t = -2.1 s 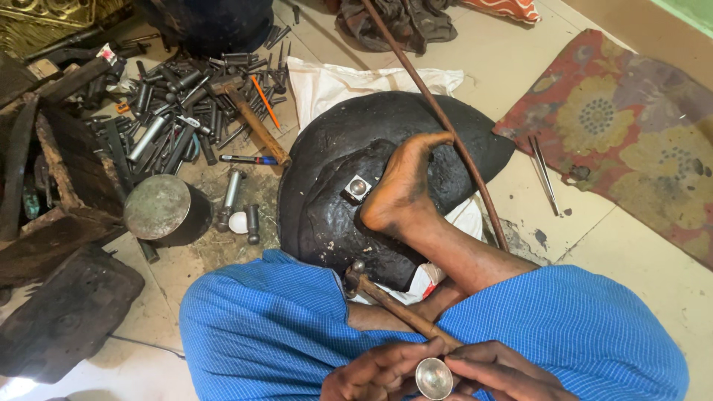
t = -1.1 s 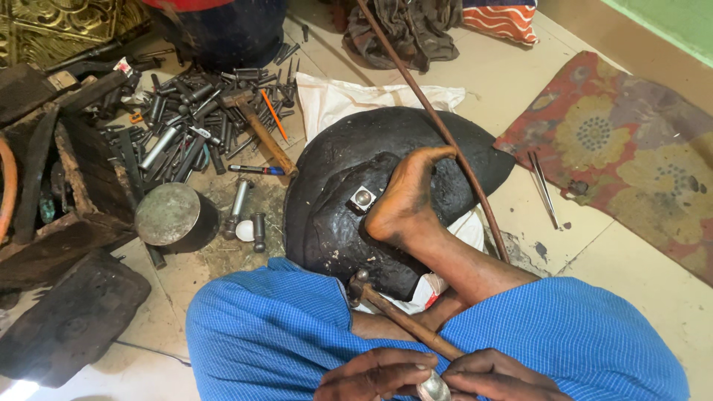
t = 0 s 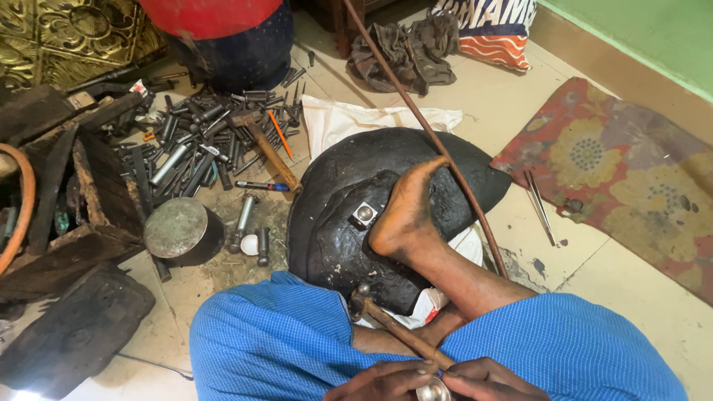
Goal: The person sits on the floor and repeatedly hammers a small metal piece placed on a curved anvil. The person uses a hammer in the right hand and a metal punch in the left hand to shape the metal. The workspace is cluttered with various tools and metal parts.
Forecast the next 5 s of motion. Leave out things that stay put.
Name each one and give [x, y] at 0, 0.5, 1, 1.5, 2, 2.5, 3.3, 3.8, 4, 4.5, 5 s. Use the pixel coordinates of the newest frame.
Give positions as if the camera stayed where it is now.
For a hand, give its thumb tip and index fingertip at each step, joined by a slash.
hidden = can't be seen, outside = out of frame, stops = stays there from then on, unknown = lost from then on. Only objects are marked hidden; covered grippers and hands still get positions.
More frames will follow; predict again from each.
small domed silver metal piece: [432, 391] [435, 394] [432, 392] [436, 400] [415, 380] [346, 237] [367, 215] stops
left hand: [393, 397]/[423, 381] [405, 394]/[425, 368] [420, 400]/[424, 362] outside/[431, 376] [427, 400]/[417, 360] [365, 257]/[357, 231] [388, 235]/[384, 217] [390, 237]/[384, 215] [391, 236]/[385, 212] [379, 227]/[380, 215] [382, 226]/[380, 213]
right hand: [456, 381]/[445, 399] [450, 386]/[450, 399] outside/[450, 378] outside/[463, 383] outside/[450, 374] [392, 229]/[391, 211] [399, 220]/[402, 203] [411, 226]/[415, 208] [414, 226]/[418, 208] [416, 225]/[421, 207] [411, 217]/[418, 197]

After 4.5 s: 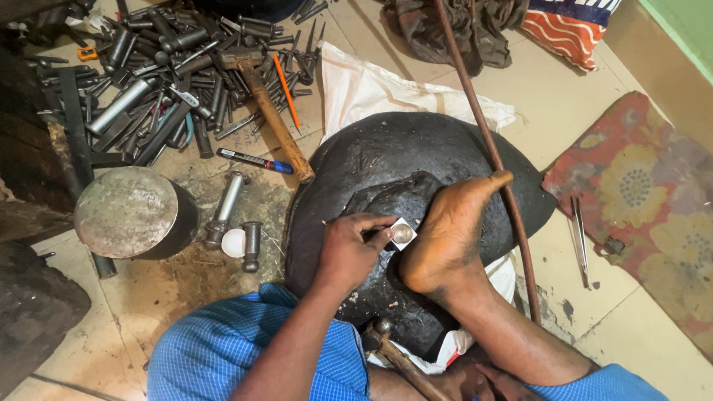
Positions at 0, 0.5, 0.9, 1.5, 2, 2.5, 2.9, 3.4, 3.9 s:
ball-peen hammer with wooden handle: [407, 368] [407, 368] [407, 368] [407, 368] [466, 335] [510, 330] [490, 290] [540, 260] [511, 240]
short dark steel doming punch: [252, 246] [252, 246] [258, 240] [268, 230] [276, 222] [397, 214] [412, 226] [417, 226] [406, 216]
left hand: [392, 232]/[394, 217] [395, 232]/[394, 215] [289, 223]/[283, 188] [264, 213]/[266, 222] [305, 209]/[299, 196] [398, 228]/[396, 201] [393, 235]/[416, 212] [394, 234]/[411, 214] [385, 230]/[405, 209]
right hand: [427, 229]/[435, 209] [424, 220]/[434, 198] [425, 205]/[436, 183] [423, 201]/[435, 178] [442, 240]/[454, 216] [510, 350]/[522, 314] [492, 326]/[509, 285] [521, 284]/[560, 247] [496, 281]/[515, 242]

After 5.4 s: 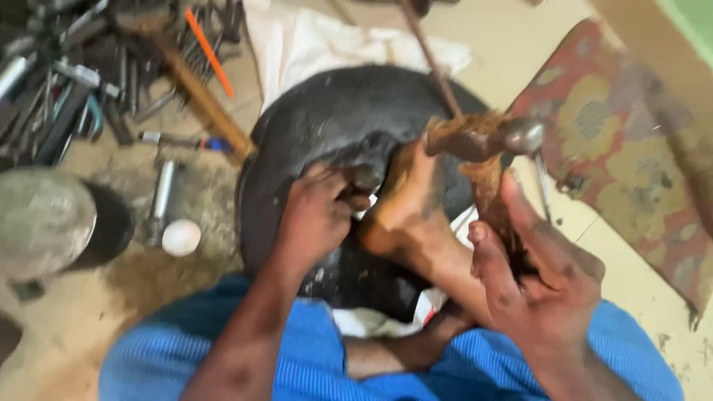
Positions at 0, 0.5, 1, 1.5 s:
ball-peen hammer with wooden handle: [490, 195] [447, 196] [421, 214] [442, 222]
left hand: [352, 199]/[355, 180] [349, 202]/[355, 186] [350, 200]/[357, 182] [340, 209]/[358, 183]
right hand: [479, 221]/[506, 168] [449, 238]/[462, 193] [433, 263]/[440, 215] [446, 260]/[457, 226]

